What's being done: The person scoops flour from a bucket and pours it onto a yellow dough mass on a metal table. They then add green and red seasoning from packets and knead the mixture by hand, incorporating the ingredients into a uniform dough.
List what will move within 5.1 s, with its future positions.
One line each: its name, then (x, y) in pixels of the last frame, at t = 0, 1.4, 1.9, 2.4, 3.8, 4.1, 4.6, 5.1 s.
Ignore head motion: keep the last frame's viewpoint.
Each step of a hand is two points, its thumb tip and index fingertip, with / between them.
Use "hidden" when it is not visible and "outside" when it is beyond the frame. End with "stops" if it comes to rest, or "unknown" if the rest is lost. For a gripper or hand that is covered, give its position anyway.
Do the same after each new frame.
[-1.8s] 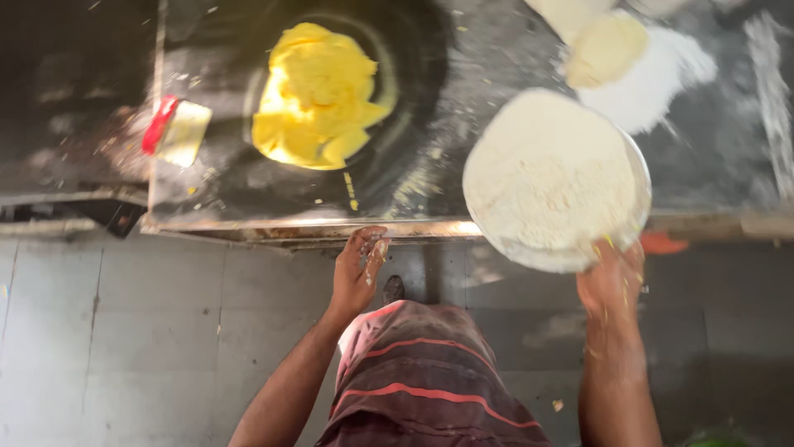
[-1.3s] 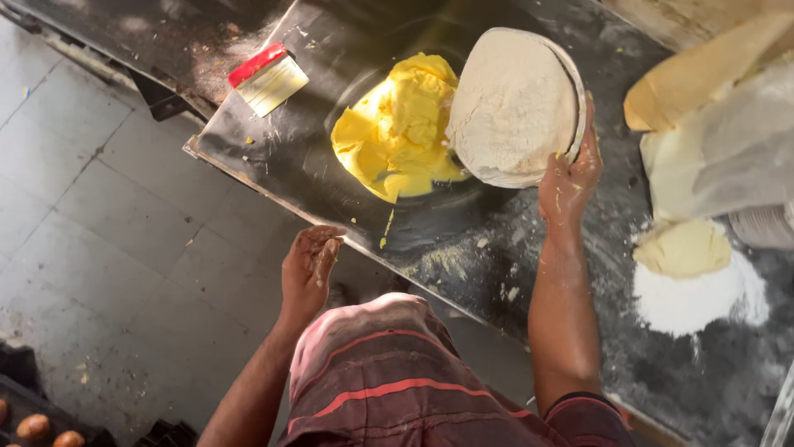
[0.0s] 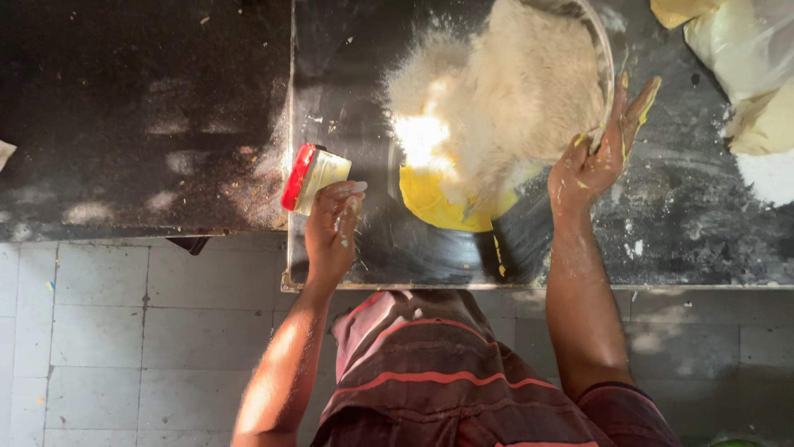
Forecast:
metal flour bowl: (546, 77) (625, 73) (593, 56) (592, 54) outside outside stops
left hand: (352, 207)/(351, 194) (339, 244)/(338, 227) (351, 228)/(350, 210) (365, 212)/(369, 195) (655, 188)/(655, 174) (649, 176)/(645, 162) (651, 145)/(642, 134) (641, 151)/(630, 142)
right hand: (584, 139)/(620, 95) (619, 164)/(674, 152) (636, 110)/(682, 73) (617, 148)/(681, 120) outside outside outside outside

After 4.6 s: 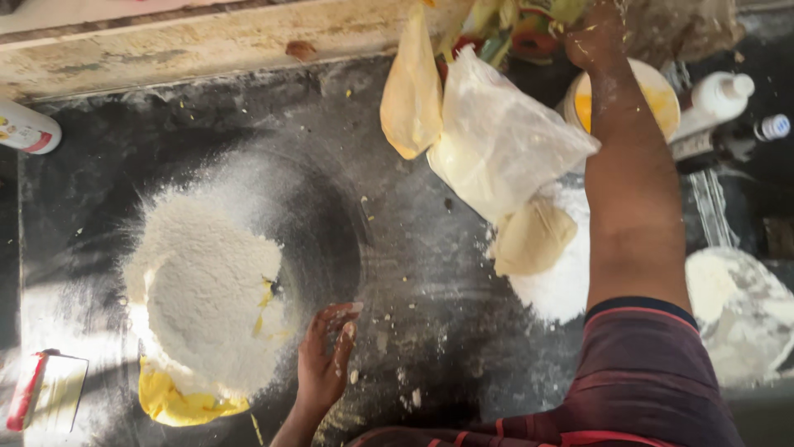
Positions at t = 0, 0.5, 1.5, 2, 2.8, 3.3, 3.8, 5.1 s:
small yellow-green tutti frutti packet: (546, 27) (571, 38) (349, 351) (248, 313) (164, 331) (194, 348) (231, 370) outside
left hand: (349, 325)/(349, 308) (341, 332)/(341, 315) (347, 415)/(380, 370) (257, 371)/(302, 359) (183, 387)/(241, 369) (209, 388)/(263, 386) (236, 417)/(273, 378) (382, 446)/(396, 417)
right hand: (554, 26)/(577, 7) (608, 2)/outside (355, 324)/(349, 264) (270, 309)/(273, 255) (134, 293)/(142, 257) (165, 298)/(174, 278) (241, 313)/(237, 292) outside

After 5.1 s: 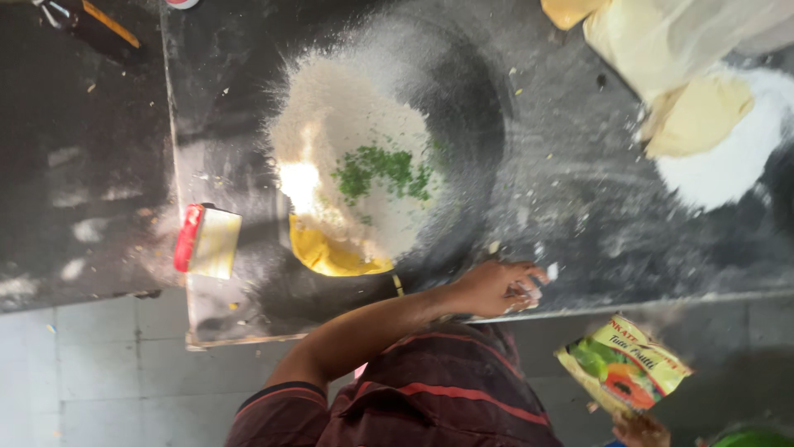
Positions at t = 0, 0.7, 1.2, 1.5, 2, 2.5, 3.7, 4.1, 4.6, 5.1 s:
small yellow-green tutti frutti packet: (624, 366) hidden hidden hidden hidden (634, 279) stops
large yellow tutti frutti packet with multicolored edge: hidden hidden outside outside outside (721, 191) (440, 161) (461, 122) (400, 162) (454, 121)
left hand: (531, 304)/(543, 281) (548, 232)/(545, 219) (535, 211)/(526, 203) (550, 212)/(541, 200) (559, 223)/(549, 203) (649, 282)/(623, 175) (431, 230)/(449, 200) (464, 223)/(457, 185) (435, 219)/(439, 195) (431, 252)/(413, 188)
right hand: (638, 369)/(641, 365) outside outside outside outside outside (507, 111)/(455, 92) (529, 16)/(496, 31) (457, 31)/(404, 90) (514, 52)/(511, 47)

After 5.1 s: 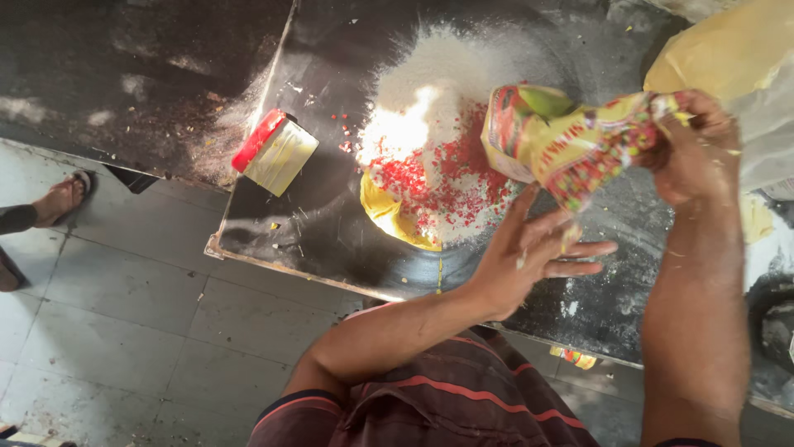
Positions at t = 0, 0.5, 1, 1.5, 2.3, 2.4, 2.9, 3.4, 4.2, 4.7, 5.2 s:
large yellow tutti frutti packet with multicolored edge: (573, 139) (537, 118) (538, 125) (556, 153) (678, 438) outside outside outside outside outside outside
left hand: (565, 233)/(549, 175) (514, 138)/(486, 62) (492, 64)/(500, 57) (520, 101)/(538, 94) (607, 384)/(616, 378) (636, 414)/(645, 410) outside outside outside outside outside
right hand: (664, 102)/(663, 97) (630, 123)/(615, 105) (634, 148)/(624, 144) (583, 198)/(607, 190) outside outside outside outside outside outside outside

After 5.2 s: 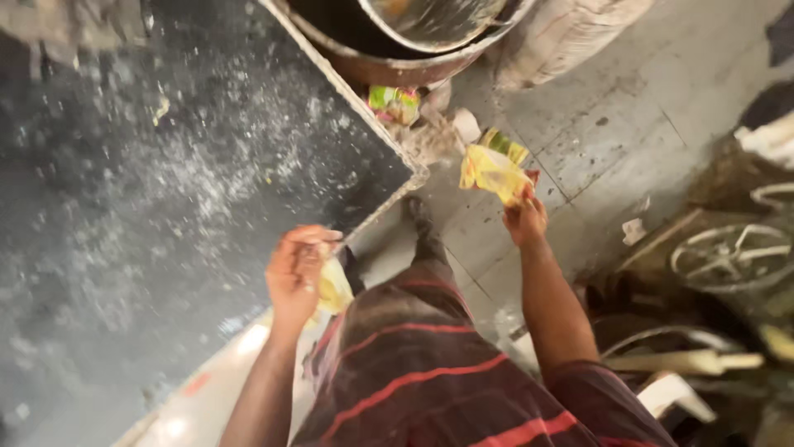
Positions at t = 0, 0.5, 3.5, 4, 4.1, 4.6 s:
large yellow tutti frutti packet with multicolored edge: (496, 174) (429, 134) (427, 140) (382, 122) (380, 120) (373, 111)
left hand: (320, 246)/(320, 238) (369, 267)/(358, 254) unknown
right hand: (528, 192)/(519, 192) (466, 137)/(458, 142) (452, 113)/(444, 104) (418, 117)/(408, 104) (399, 129)/(406, 112) (408, 116)/(406, 116)

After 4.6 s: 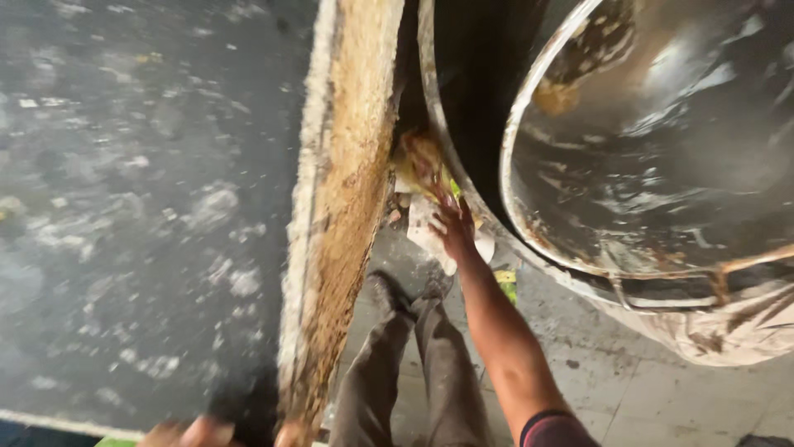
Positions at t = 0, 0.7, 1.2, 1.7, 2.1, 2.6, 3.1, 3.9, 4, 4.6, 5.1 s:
left hand: (275, 382)/(183, 412) outside outside outside outside outside outside outside outside outside outside
right hand: (441, 206)/(441, 202) (431, 349)/(438, 339) (149, 389)/(157, 372) outside outside outside outside outside outside unknown

